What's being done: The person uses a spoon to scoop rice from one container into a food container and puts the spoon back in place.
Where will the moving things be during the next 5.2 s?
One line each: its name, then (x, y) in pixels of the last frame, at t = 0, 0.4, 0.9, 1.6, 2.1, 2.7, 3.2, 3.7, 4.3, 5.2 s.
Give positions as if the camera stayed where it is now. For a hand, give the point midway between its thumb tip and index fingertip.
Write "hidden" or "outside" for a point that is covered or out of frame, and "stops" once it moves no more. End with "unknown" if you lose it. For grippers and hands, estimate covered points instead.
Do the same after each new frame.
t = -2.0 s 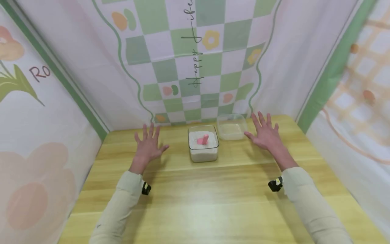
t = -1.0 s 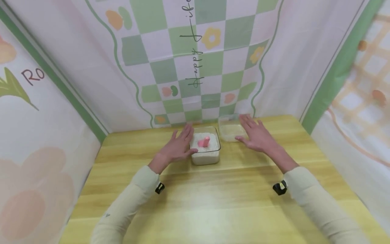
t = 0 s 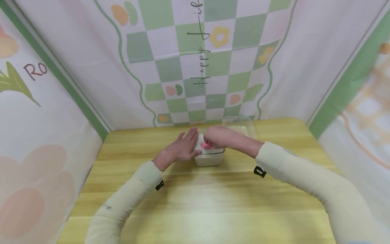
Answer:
pink plastic scoop: (207, 145) (210, 139) (211, 134) (213, 142) (214, 145) (216, 145) (219, 141) (224, 137) (238, 130) (248, 128)
right hand: (217, 145) (224, 134) (231, 132) (230, 139) (229, 146) (236, 147) (239, 144) (245, 142) (258, 137) (265, 134)

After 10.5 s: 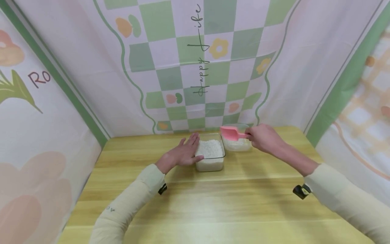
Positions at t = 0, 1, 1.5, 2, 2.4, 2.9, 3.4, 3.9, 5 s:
pink plastic scoop: (233, 134) (216, 137) (209, 142) (207, 144) (213, 146) (215, 148) (217, 147) (221, 145) (238, 135)
right hand: (255, 138) (238, 138) (228, 142) (219, 143) (230, 142) (233, 149) (237, 149) (241, 150) (258, 143)

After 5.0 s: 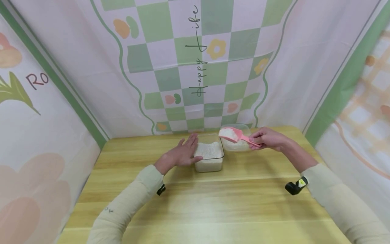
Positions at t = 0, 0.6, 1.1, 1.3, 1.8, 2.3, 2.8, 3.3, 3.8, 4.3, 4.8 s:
pink plastic scoop: (236, 136) (246, 134) (245, 134) (244, 134) (244, 134) (244, 135) (243, 135) (242, 132) (237, 129) (218, 137) (209, 141)
right hand: (256, 143) (265, 140) (262, 138) (261, 137) (262, 137) (262, 136) (262, 137) (264, 135) (257, 133) (240, 138) (229, 139)

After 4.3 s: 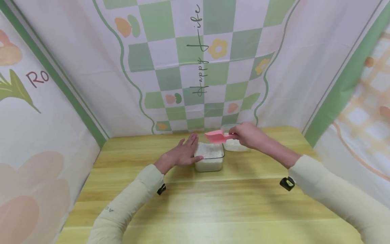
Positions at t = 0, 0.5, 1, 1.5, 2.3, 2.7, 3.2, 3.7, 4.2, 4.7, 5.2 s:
pink plastic scoop: (219, 137) (209, 141) (205, 142) (205, 144) (213, 147) (213, 148) (216, 147) (222, 143) (226, 138) (239, 135) (248, 133)
right hand: (241, 138) (230, 139) (220, 139) (219, 143) (230, 147) (231, 150) (235, 151) (239, 148) (244, 145) (256, 143) (265, 141)

